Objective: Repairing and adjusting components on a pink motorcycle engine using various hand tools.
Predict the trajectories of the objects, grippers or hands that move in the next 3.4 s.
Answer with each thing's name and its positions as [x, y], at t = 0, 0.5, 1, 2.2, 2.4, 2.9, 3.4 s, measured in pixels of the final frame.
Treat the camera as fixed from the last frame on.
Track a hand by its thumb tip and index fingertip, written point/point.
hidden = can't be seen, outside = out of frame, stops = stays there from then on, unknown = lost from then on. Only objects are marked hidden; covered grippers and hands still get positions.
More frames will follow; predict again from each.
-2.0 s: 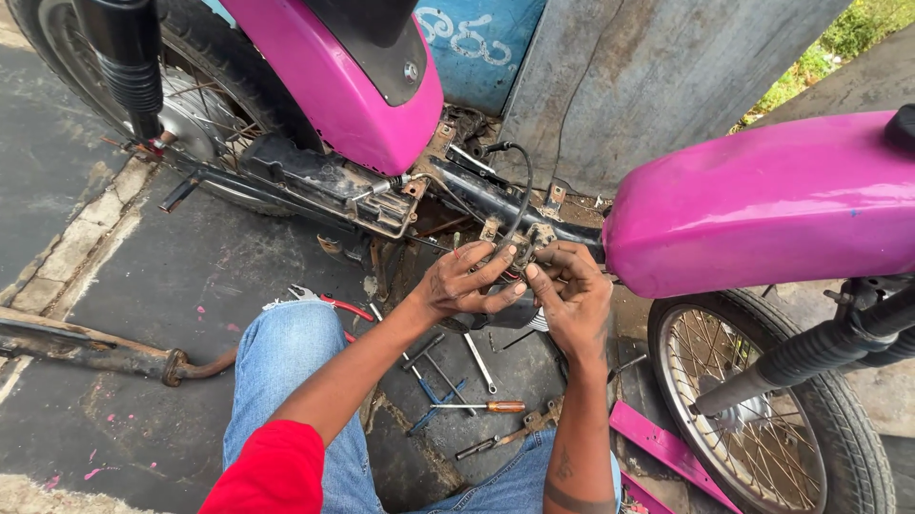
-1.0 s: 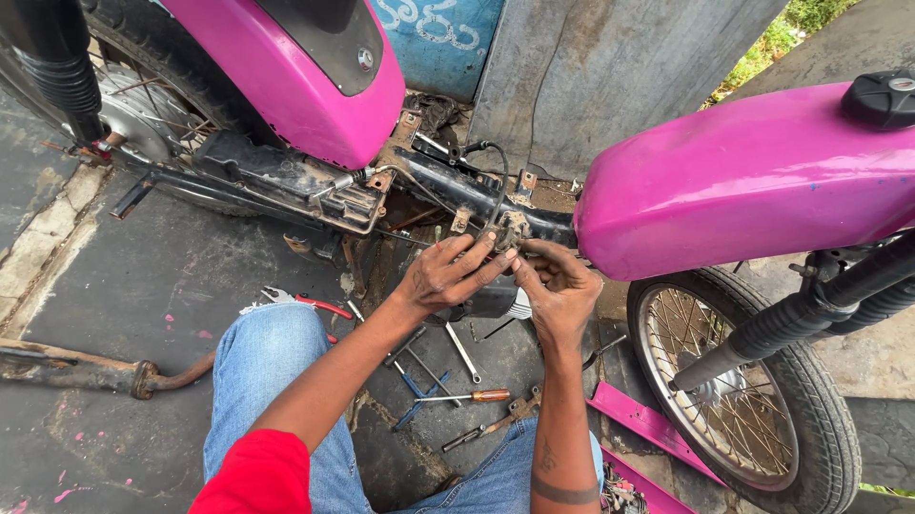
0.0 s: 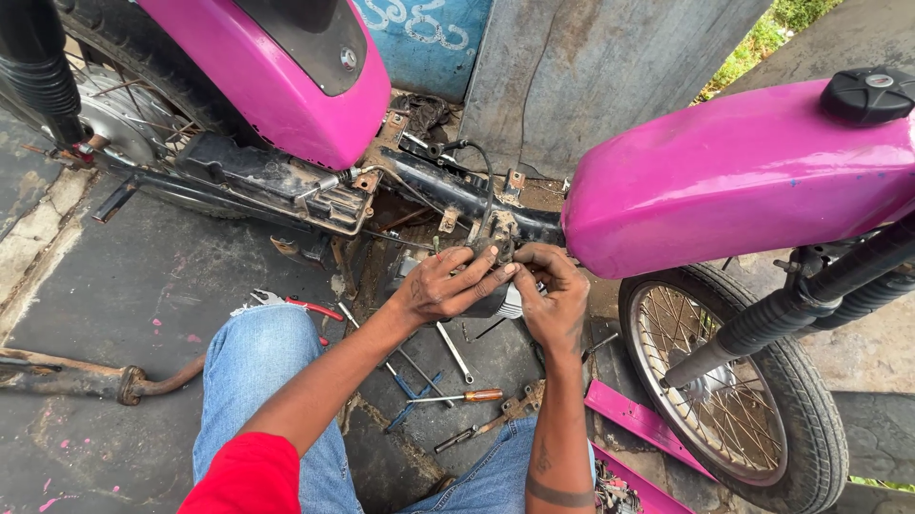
ignition coil with black cable: [499, 246] [504, 246] [550, 395] [641, 417] hidden hidden hidden
left hand: [490, 277]/[514, 268] [478, 257]/[500, 246] [522, 397]/[539, 449] [483, 226]/[476, 200] [487, 221]/[471, 191] [441, 82]/[423, 59] [482, 0]/outside
right hand: [516, 266]/[517, 256] [538, 258]/[531, 246] [589, 336]/[566, 324] [668, 403]/[675, 389] [586, 295]/[589, 279] [470, 181]/[469, 172] [458, 189]/[456, 178]

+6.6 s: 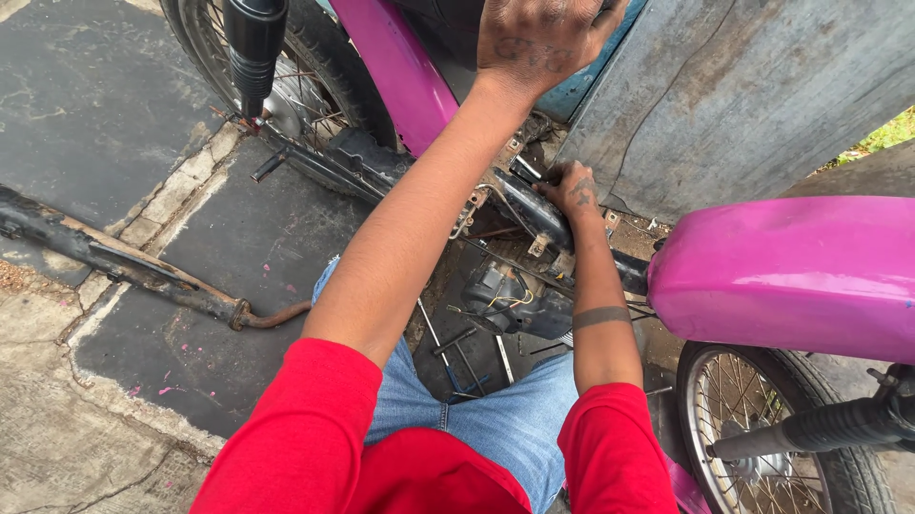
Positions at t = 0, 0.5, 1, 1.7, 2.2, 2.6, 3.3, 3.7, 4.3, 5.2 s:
right hand: [537, 187]/[547, 177] [543, 187]/[542, 176] [541, 184]/[546, 173] [543, 182]/[550, 172] [548, 168]/[560, 169] [544, 177]/[555, 170] [544, 179]/[553, 170] [542, 176]/[557, 169] [550, 171]/[559, 165] [554, 170]/[576, 139]

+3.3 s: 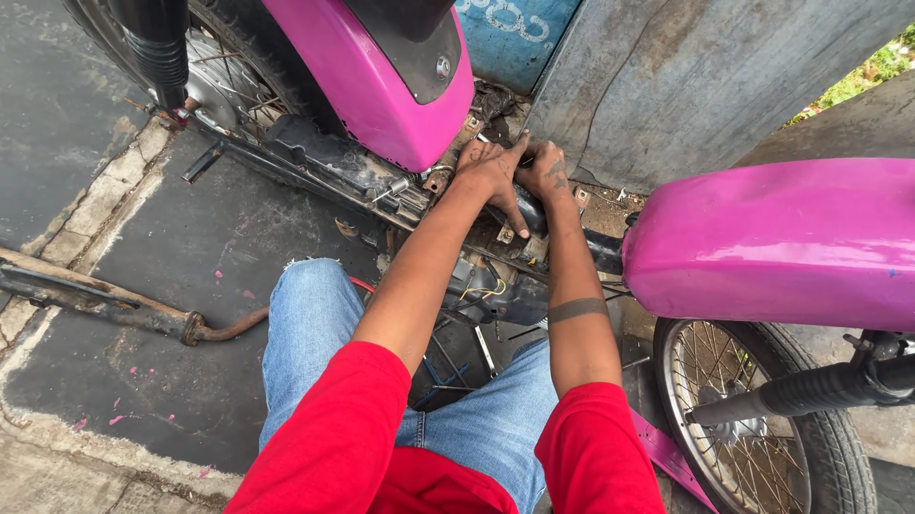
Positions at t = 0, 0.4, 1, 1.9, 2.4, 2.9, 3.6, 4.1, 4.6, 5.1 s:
dark T-handle socket wrench: [443, 351] [443, 351] [443, 351] [443, 351] [443, 351] [443, 351] [454, 348] [447, 370] [479, 358] [547, 338]
left hand: [517, 241]/[522, 128] [516, 241]/[522, 128] [515, 238]/[515, 122] [522, 231]/[534, 111] [526, 234]/[514, 147] [534, 234]/[505, 183] [544, 233]/[515, 199] [532, 224]/[506, 189] [472, 251]/[464, 235] [513, 298]/[524, 285]
right hand: [512, 165]/[520, 155] [509, 162]/[524, 153] [517, 156]/[526, 149] [520, 154]/[541, 121] [548, 281]/[548, 290] [467, 373]/[466, 369] [458, 375]/[467, 362] [447, 375]/[454, 359] [469, 360]/[497, 349] [545, 341]/[562, 345]

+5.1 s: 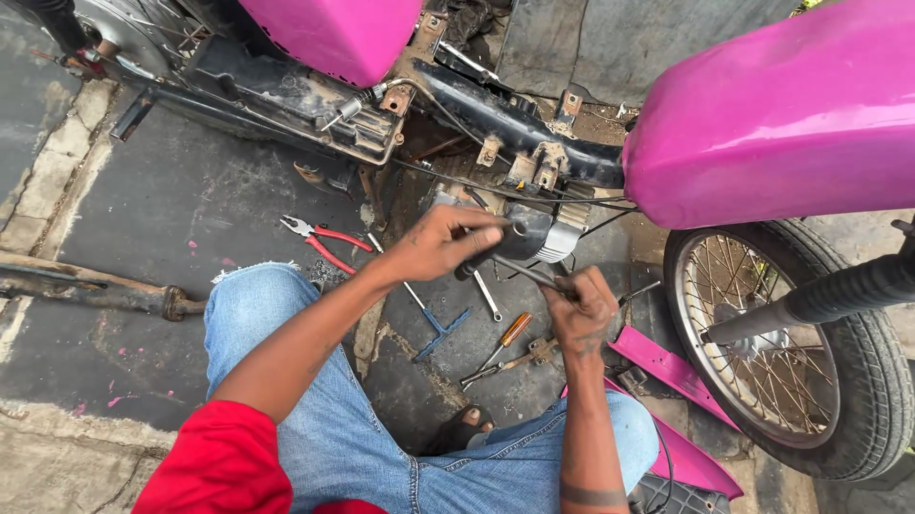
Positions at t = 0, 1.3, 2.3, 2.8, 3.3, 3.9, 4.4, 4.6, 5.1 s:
dark T-handle socket wrench: [526, 271] [543, 282] [544, 268] [528, 270] [523, 258] [529, 261] [527, 258] [533, 263] [551, 254]
left hand: [498, 239]/[509, 225] [546, 292]/[553, 238] [511, 276]/[506, 264] [496, 232]/[495, 212] [463, 302]/[487, 227] [471, 296]/[491, 234] [470, 296]/[495, 227] [472, 293]/[493, 229] [477, 296]/[484, 228]
right hand: [541, 284]/[560, 286] [485, 312]/[493, 314] [532, 279]/[542, 261] [505, 275]/[512, 255] [503, 257]/[519, 237] [506, 257]/[553, 263] [537, 246]/[587, 236] [591, 234]/[595, 244] [629, 242]/[623, 244]

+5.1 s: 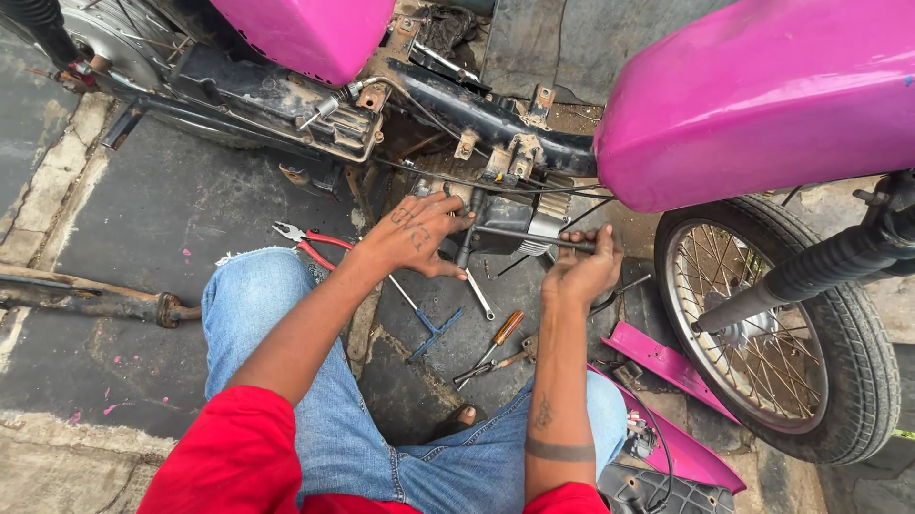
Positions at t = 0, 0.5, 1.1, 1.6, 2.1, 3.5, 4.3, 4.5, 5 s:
dark T-handle socket wrench: [518, 236] [516, 224] [527, 231] [543, 231] [533, 200] [428, 198] [466, 228] [517, 233] [498, 250]
left hand: [458, 286]/[464, 220] [453, 276]/[466, 213] [523, 228]/[493, 158] [534, 235]/[509, 158] [520, 216]/[485, 155] [460, 213]/[467, 185] [481, 220]/[477, 185] [506, 243]/[510, 222] [479, 221]/[464, 198]
right hand: [608, 230]/[603, 232] [630, 201]/[602, 193] [613, 212]/[586, 209] [651, 223]/[618, 221] [604, 190]/[568, 186] [432, 205]/[439, 199] [452, 258]/[482, 234] [463, 245]/[489, 228] [456, 244]/[460, 238]

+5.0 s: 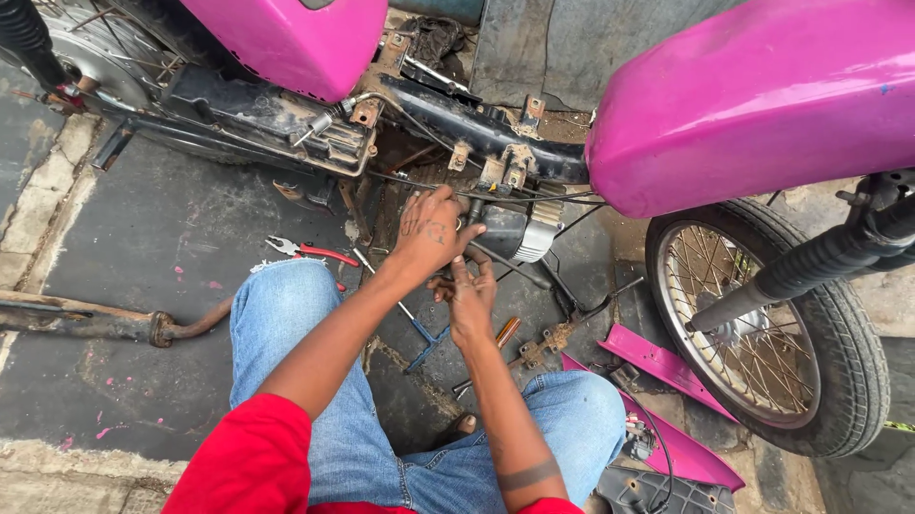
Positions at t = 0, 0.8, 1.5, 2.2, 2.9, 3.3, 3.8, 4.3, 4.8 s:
dark T-handle socket wrench: [497, 260] [501, 259] [492, 261] [517, 246] [517, 241] [519, 244] [517, 245] [477, 220] [472, 200]
left hand: [478, 232]/[462, 211] [478, 221]/[464, 209] [478, 216]/[466, 206] [475, 217]/[465, 215] [519, 112]/[507, 101] [483, 113]/[488, 109] [496, 118]/[495, 105] [494, 121]/[493, 126] [511, 121]/[496, 103]
right hand: [456, 255]/[459, 249] [460, 255]/[462, 252] [458, 263]/[456, 247] [454, 264]/[464, 247] [508, 247]/[545, 238] [537, 241]/[542, 243] [543, 242]/[543, 244] [464, 210]/[480, 188] [466, 207]/[478, 194]

